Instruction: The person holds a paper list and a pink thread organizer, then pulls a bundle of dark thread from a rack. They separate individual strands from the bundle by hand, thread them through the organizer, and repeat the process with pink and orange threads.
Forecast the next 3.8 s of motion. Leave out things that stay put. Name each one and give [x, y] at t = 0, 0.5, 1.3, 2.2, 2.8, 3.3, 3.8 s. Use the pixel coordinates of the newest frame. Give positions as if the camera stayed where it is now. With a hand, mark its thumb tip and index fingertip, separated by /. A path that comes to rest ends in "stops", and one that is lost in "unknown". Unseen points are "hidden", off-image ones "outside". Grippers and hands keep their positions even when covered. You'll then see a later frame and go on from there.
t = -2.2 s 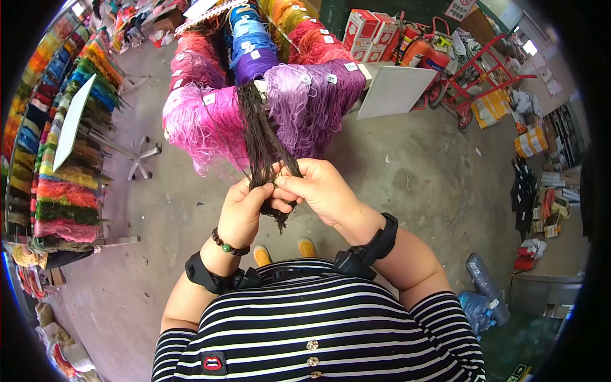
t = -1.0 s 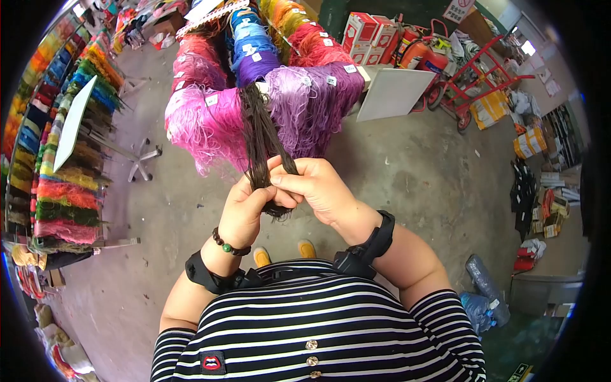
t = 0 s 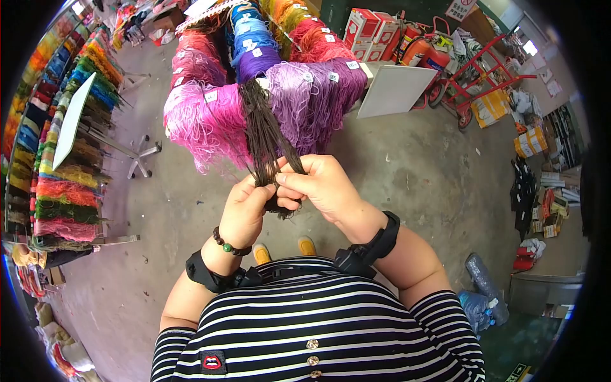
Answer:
left hand: [272, 186]/[284, 162] [261, 169]/[276, 169] [276, 182]/[280, 159] [272, 188]/[276, 156] [268, 181]/[278, 154] [270, 184]/[280, 155] [278, 184]/[283, 159]

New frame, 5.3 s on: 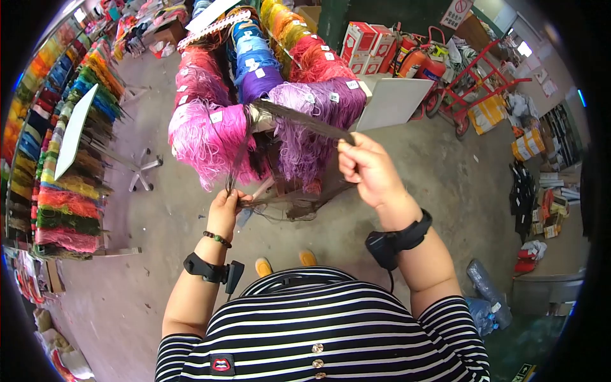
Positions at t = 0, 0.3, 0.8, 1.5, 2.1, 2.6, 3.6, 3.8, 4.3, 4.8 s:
dark brown thread bundle: [320, 128] [315, 97] [309, 86] [374, 113] [448, 132] [463, 200] [457, 314] [462, 344] outside outside
left hand: [234, 190]/[241, 193] [256, 200]/[260, 203] [260, 178]/[251, 172] [264, 104]/[253, 77] [261, 102]/[254, 76] [260, 101]/[257, 75] [245, 96]/[251, 73] [241, 92]/[245, 72] [246, 84]/[250, 64] [283, 95]/[285, 73]
right hand: [343, 144]/[345, 148] [333, 104]/[342, 113] [321, 81]/[330, 89] [415, 123]/[414, 131] [510, 159]/[507, 161] [543, 232]/[541, 237] [528, 339]/[527, 338] [526, 362]/[523, 362] unknown

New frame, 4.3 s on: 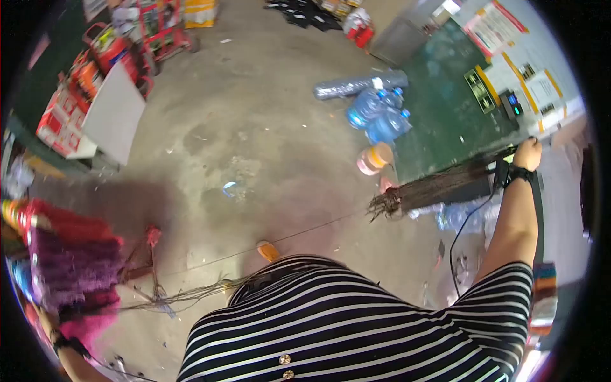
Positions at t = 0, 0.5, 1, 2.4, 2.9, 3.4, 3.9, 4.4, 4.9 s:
dark brown thread bundle: [447, 181] [487, 158] [340, 116] [46, 253] [65, 250] [48, 238] hidden hidden hidden
left hand: [40, 299]/[29, 289] [44, 277]/[32, 267] unknown
right hand: [533, 136]/[531, 139] [511, 128]/[507, 126] [387, 86]/[372, 103] unknown

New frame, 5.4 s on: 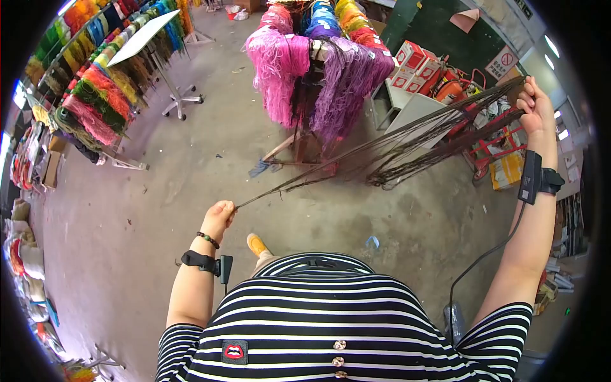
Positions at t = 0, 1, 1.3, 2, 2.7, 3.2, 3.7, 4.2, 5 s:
dark brown thread bundle: [449, 117] [415, 68] [367, 66] [424, 91] [441, 64] [409, 76] [423, 77] [419, 98] [449, 132]
left hand: [231, 202]/[233, 211] [251, 203]/[249, 207] [276, 206]/[276, 202] [278, 199]/[281, 192] [252, 203]/[244, 188] [294, 193]/[298, 175] [295, 189]/[298, 190] [231, 182]/[234, 184] [157, 206]/[159, 208]
right hand: [531, 75]/[528, 76] outside/[476, 1] unknown

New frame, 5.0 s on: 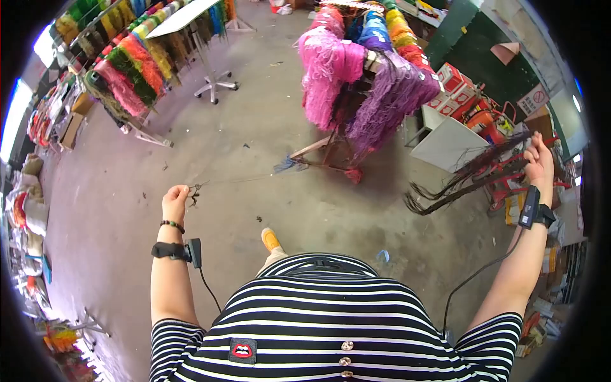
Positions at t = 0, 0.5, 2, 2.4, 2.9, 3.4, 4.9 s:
dark brown thread bundle: [482, 164] [441, 148] [195, 89] [205, 69] [218, 73] [219, 70] [183, 17]
left hand: [186, 187]/[187, 189] [200, 166]/[204, 169] [180, 90]/[183, 94] [197, 81]/[195, 79] [200, 78]/[202, 79] [209, 73]/[212, 76] [189, 109]/[193, 112]
right hand: [541, 134]/[537, 133] [452, 111]/[449, 114] [191, 85]/[192, 93] [201, 72]/[200, 81] [216, 72]/[218, 78] [217, 66]/[219, 74] outside

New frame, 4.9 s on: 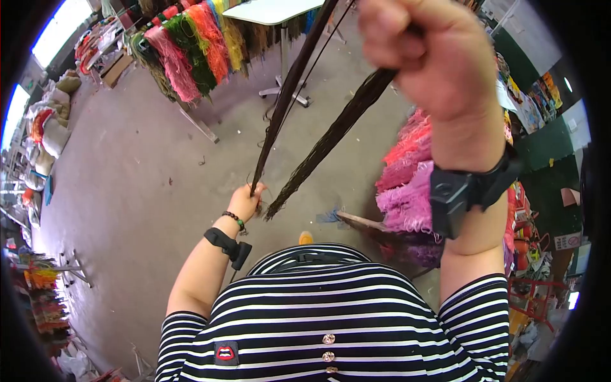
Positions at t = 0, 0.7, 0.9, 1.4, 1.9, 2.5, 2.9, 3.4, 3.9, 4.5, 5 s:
dark brown thread bundle: [305, 62] [312, 25] [321, 26] [392, 8] [441, 7] [423, 8] [424, 18] [422, 18] [427, 18] [438, 25] [454, 84]
left hand: [261, 187]/[265, 190] [291, 35]/[298, 39] [321, 9]/[328, 32] [345, 50]/[345, 55] [331, 66]/[328, 71] [415, 21]/[418, 27] [425, 16]/[421, 22] [427, 17]/[427, 18] [433, 16]/[433, 18] [432, 31]/[432, 33] [458, 65]/[462, 69]
right hand: outside [312, 22]/[313, 29] [321, 29]/[323, 28] outside [452, 21]/[453, 24] [430, 8]/[428, 10] [425, 17]/[428, 16] [431, 21]/[430, 23] [437, 19]/[435, 23] [444, 16]/[442, 17] [489, 97]/[487, 100]

